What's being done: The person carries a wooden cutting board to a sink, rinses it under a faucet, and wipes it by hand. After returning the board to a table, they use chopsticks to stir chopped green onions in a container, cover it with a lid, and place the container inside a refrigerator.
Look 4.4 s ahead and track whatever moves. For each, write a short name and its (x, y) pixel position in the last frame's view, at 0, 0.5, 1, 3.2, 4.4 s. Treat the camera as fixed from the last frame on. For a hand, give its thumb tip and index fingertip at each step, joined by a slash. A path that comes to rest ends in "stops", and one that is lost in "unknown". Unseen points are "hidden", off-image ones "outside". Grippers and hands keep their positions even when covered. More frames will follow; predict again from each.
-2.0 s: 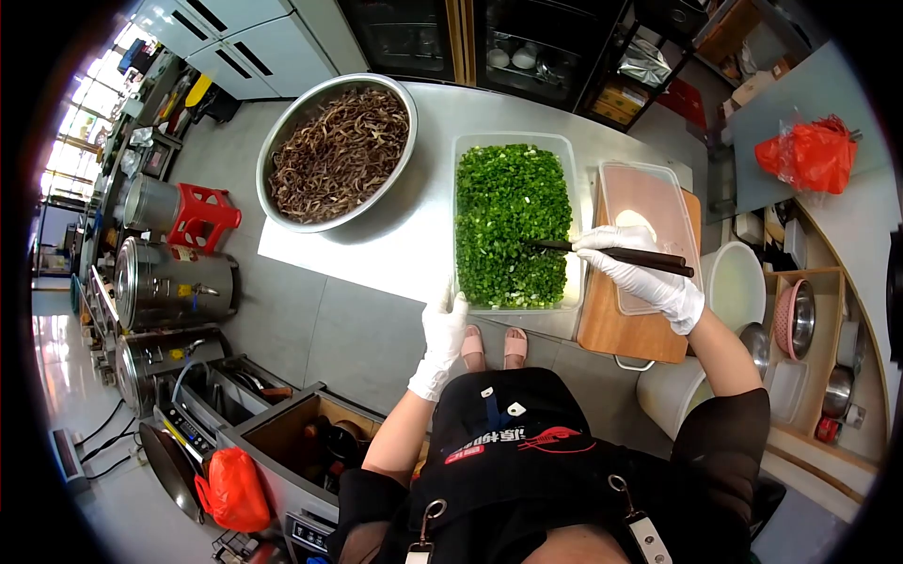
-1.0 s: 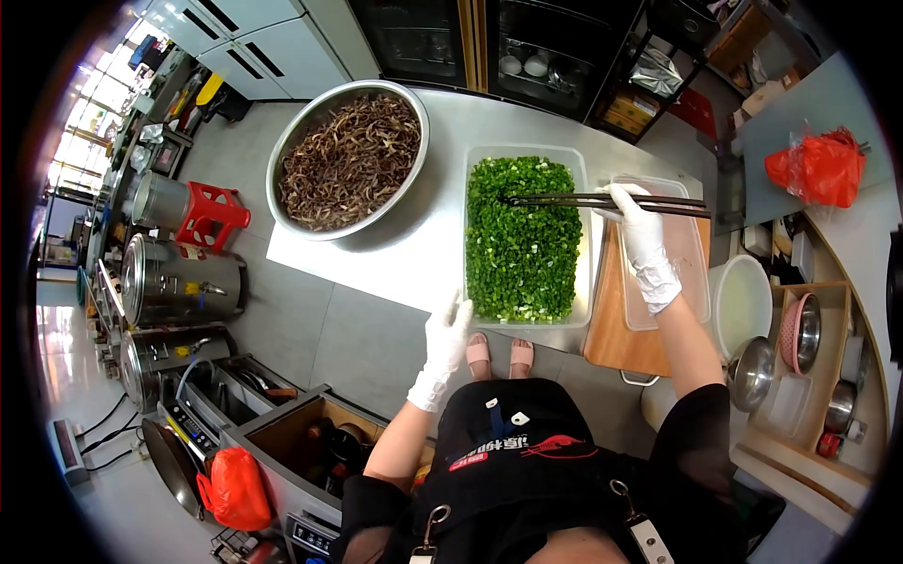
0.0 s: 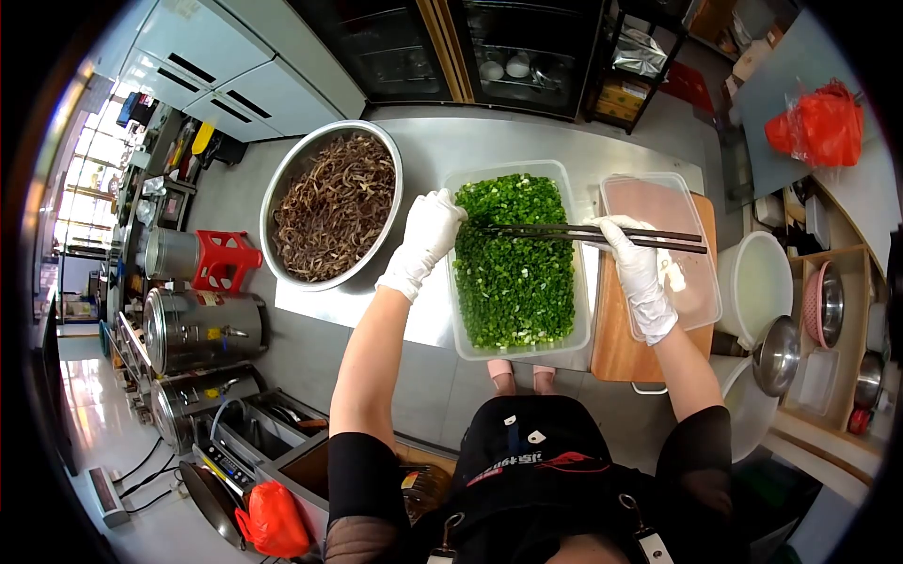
pair of long dark chopsticks: (593, 234) (595, 237) (600, 238) hidden (570, 271)
left hand: (457, 221)/(461, 219) (456, 226)/(459, 225) (454, 222)/(454, 221) outside (467, 345)/(466, 331)
right hand: (605, 223)/(595, 224) (607, 225)/(594, 227) (611, 226)/(598, 228) (474, 462)/(467, 427) (533, 275)/(529, 270)

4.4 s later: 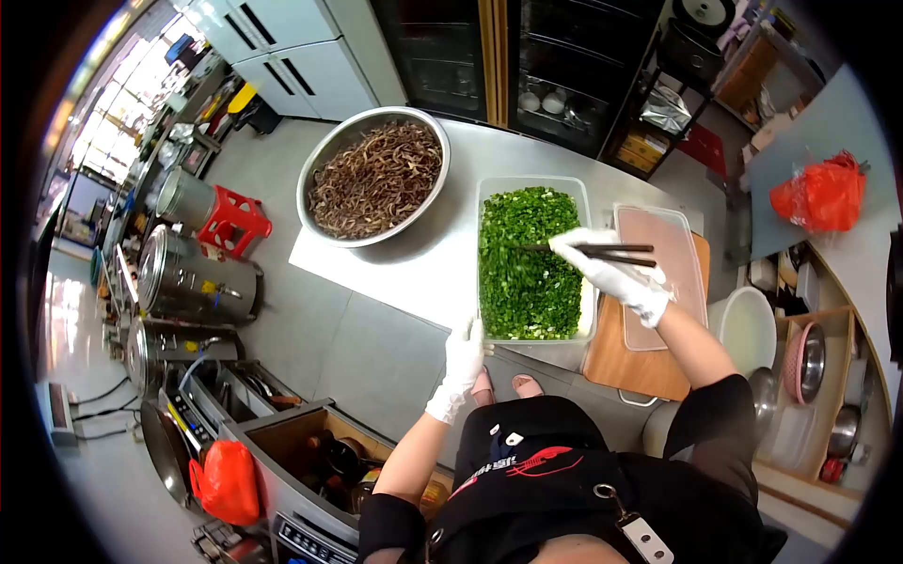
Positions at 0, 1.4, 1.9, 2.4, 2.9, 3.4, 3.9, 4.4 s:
pair of long dark chopsticks: (590, 252) (587, 286) (608, 351) (596, 268) (586, 194) (633, 277) (590, 250) (608, 222)
right hand: (560, 249)/(556, 248) (555, 281)/(552, 274) (584, 346)/(578, 334) (568, 265)/(567, 254) (568, 196)/(565, 193) (614, 268)/(611, 266) (567, 241)/(565, 236) (585, 214)/(583, 208)

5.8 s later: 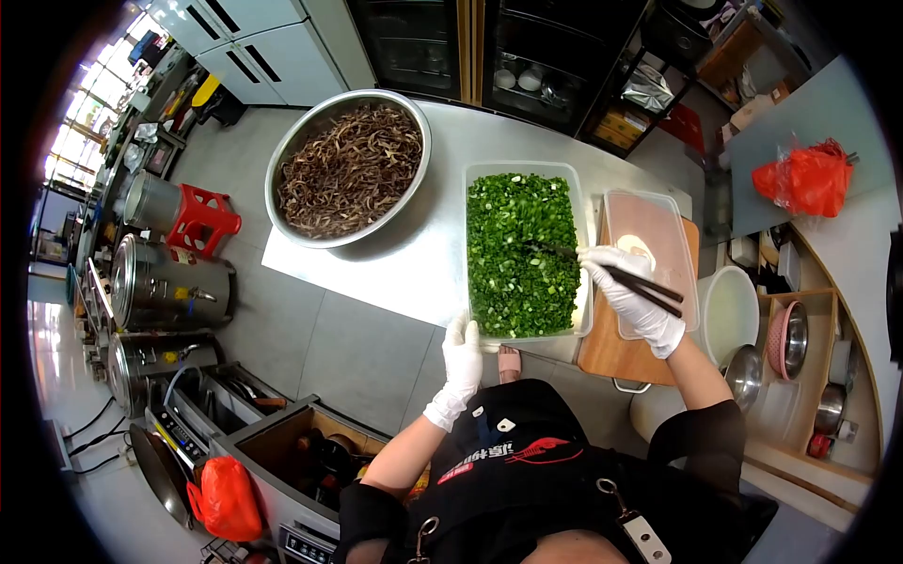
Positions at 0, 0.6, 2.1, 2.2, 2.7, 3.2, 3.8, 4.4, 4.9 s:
pair of long dark chopsticks: (607, 269) (623, 308) (647, 265) (647, 268) (646, 290) (644, 292) (651, 295) (624, 278) hidden
left hand: (472, 323)/(470, 310) (473, 323)/(473, 310) (493, 314)/(490, 306) (520, 313)/(520, 309) (536, 296)/(532, 298) (538, 305)/(536, 302) (533, 285)/(527, 282) (447, 383)/(447, 376) outside
right hand: (585, 266)/(581, 257) (600, 309)/(594, 301) (630, 256)/(626, 253) (629, 261)/(625, 259) (629, 280)/(628, 269) (628, 284)/(627, 274) (634, 288)/(631, 276) (601, 277)/(599, 266) (569, 264)/(570, 252)

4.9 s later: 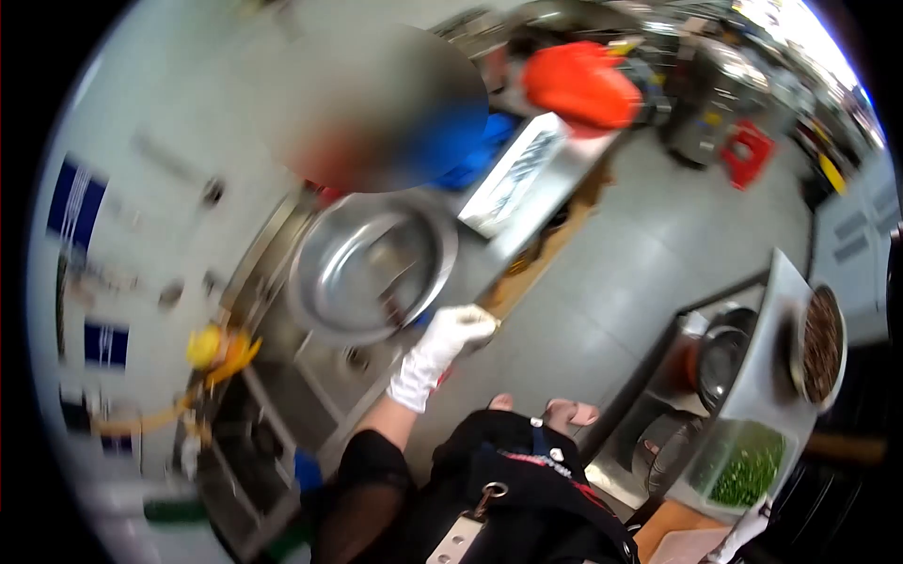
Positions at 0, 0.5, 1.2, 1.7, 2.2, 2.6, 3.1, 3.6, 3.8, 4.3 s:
pair of long dark chopsticks: hidden hidden (762, 548) (753, 512) (765, 505) (764, 533) (761, 544) (765, 534) (773, 521) (759, 500)
left hand: (491, 328)/(495, 331) (289, 382)/(288, 375) (675, 380)/(677, 375) (751, 421)/(748, 420) stops
right hand: (763, 496)/(763, 497) (756, 479)/(759, 488) (770, 531)/(774, 528) (759, 499)/(760, 495) (771, 493)/(769, 490) (768, 519)/(768, 518) (767, 531)/(765, 529) (771, 522)/(772, 517) (776, 513)/(779, 509) (763, 484)/(768, 481)

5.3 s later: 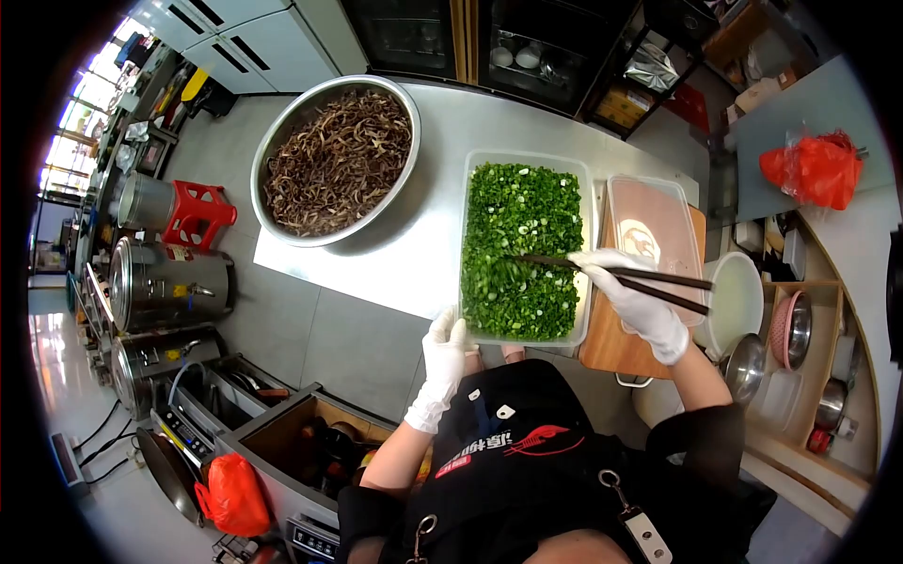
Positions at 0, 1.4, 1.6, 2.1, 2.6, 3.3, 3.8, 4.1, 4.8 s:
pair of long dark chopsticks: (614, 275) (656, 228) (652, 273) (648, 229) (640, 259) (635, 285) (606, 320) (635, 362) (669, 289)
right hand: (585, 271)/(578, 265) (636, 220)/(629, 219) (633, 259)/(628, 256) (632, 214)/(625, 210) (616, 248)/(615, 247) (634, 267)/(624, 265) (581, 313)/(578, 305) (597, 355)/(596, 347) (633, 282)/(627, 278)

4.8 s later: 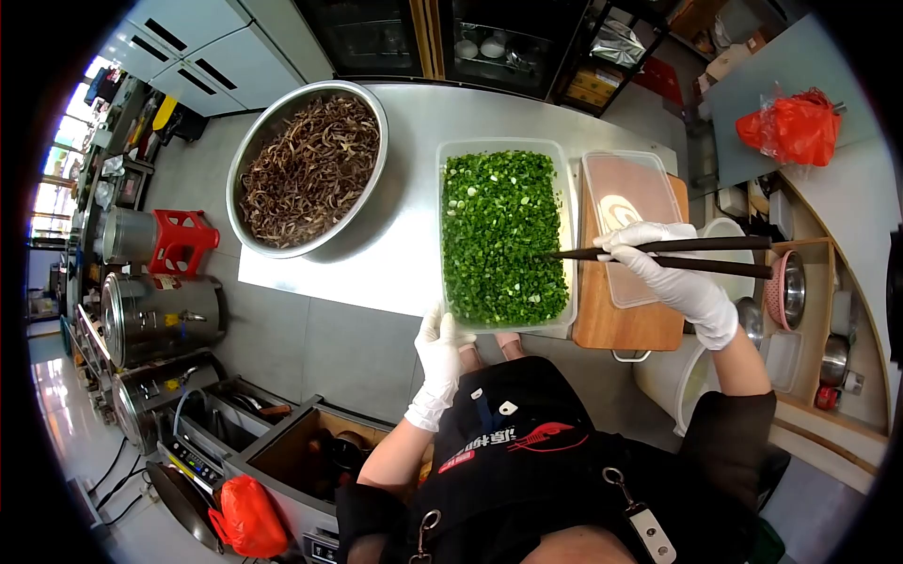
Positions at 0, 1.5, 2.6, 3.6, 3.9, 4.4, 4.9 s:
pair of long dark chopsticks: (653, 255) (637, 291) (618, 230) (586, 221) (537, 233) (583, 328) (574, 366)
clear plastic container of chopped green onions: (505, 235) (504, 232) (493, 218) (493, 218) (491, 218) (502, 216) (503, 218)
left hand: (450, 315)/(447, 300) (450, 313)/(446, 299) (457, 306)/(449, 290) (457, 307)/(449, 290) (457, 306)/(450, 288) (464, 302)/(456, 284) (455, 296)/(452, 282)
right hand: (615, 252)/(609, 248) (600, 300)/(595, 295) (590, 225)/(590, 224) (556, 212)/(553, 203) (512, 222)/(510, 213) (565, 335)/(571, 317) (549, 365)/(557, 352)

